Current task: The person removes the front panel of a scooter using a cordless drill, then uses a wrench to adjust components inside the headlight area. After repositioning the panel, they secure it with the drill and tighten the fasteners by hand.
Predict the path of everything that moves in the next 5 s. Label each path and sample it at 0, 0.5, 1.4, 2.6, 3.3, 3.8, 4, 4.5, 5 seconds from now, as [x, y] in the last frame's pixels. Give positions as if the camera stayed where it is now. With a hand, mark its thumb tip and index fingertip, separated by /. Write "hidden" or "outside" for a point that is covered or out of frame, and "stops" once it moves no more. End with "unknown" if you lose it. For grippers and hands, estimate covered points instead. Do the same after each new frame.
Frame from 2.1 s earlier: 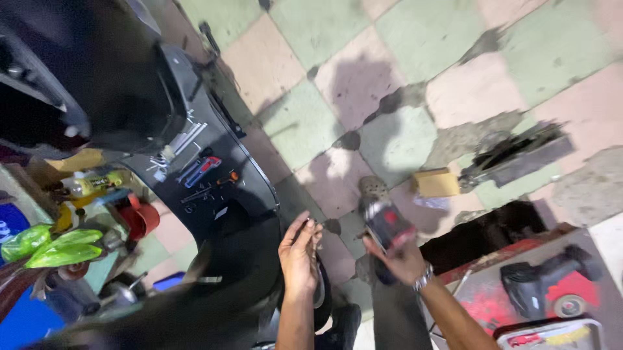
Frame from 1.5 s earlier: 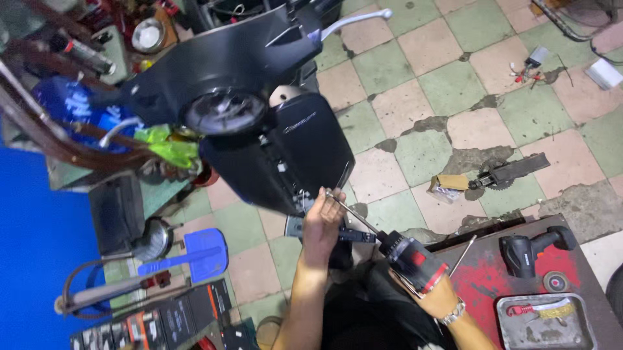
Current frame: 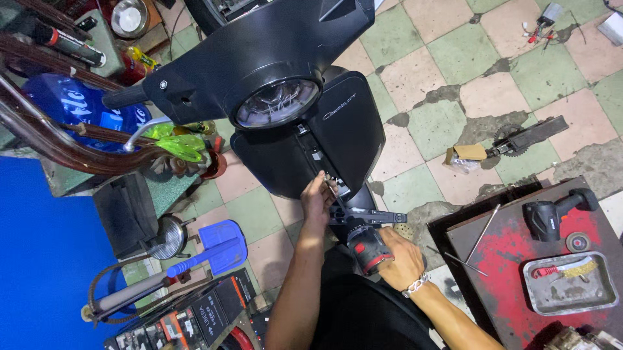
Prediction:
red and black cordless drill: [368, 247] [350, 216] [343, 212] [385, 235] [486, 240] [494, 245] [486, 234] stops
narrow black scooter trim panel: [370, 217] [370, 217] [370, 217] [370, 217] [370, 217] [370, 217] [370, 217] [353, 222] [381, 199]
left hand: [321, 172]/[328, 177] [314, 154]/[315, 144] [342, 197]/[338, 190] [369, 223]/[373, 217] [431, 255]/[430, 258] [391, 276]/[391, 277] [352, 262]/[352, 265] [324, 219]/[322, 216] [348, 181]/[346, 185]
right hand: [380, 252]/[375, 232] [368, 226]/[363, 205] [351, 228]/[352, 202] [382, 252]/[394, 233] [456, 246]/[484, 253] [472, 255]/[501, 257] [404, 238]/[412, 220] [378, 239]/[370, 219] [393, 206]/[390, 200]

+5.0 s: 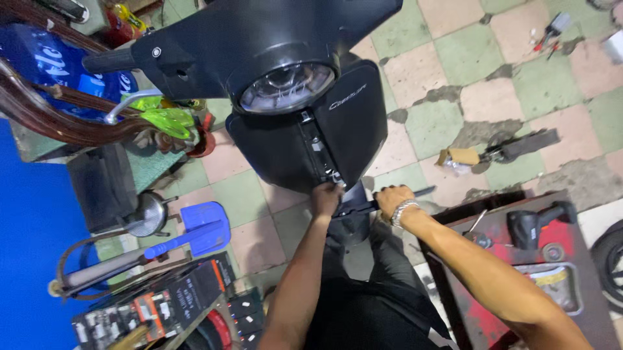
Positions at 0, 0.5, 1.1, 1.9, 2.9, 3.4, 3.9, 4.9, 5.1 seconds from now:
narrow black scooter trim panel: [378, 203] [370, 165] [353, 143] [360, 151] [335, 140] [313, 144] [316, 151] [315, 167] [315, 167]
left hand: [343, 180]/[340, 183] [342, 175]/[334, 176] [341, 168]/[343, 171] [336, 169]/[339, 170] [330, 162]/[333, 168] [319, 160]/[314, 163] [319, 158]/[316, 172] [365, 224]/[377, 215] [352, 191]/[367, 180]
right hand: [386, 209]/[384, 203] [370, 170]/[366, 162] [351, 166]/[378, 130] [350, 181]/[361, 159] [336, 175]/[353, 151] [325, 176]/[341, 151] [339, 173]/[347, 183] [354, 202]/[347, 200] [342, 221]/[333, 226]

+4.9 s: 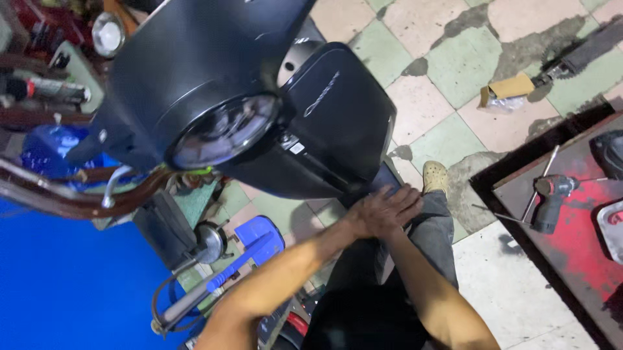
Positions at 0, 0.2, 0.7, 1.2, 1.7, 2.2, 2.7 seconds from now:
left hand: [401, 208]/[412, 194] [379, 173]/[392, 155] [363, 191]/[374, 182] [373, 239]/[378, 232] [358, 221]/[350, 215] [355, 219]/[342, 212] [468, 246]/[453, 244]
right hand: [385, 183]/[379, 182] [381, 205]/[373, 212] [373, 210]/[369, 216] [386, 216]/[383, 222] [406, 222]/[402, 228] [416, 221]/[410, 227] [473, 219]/[478, 223]

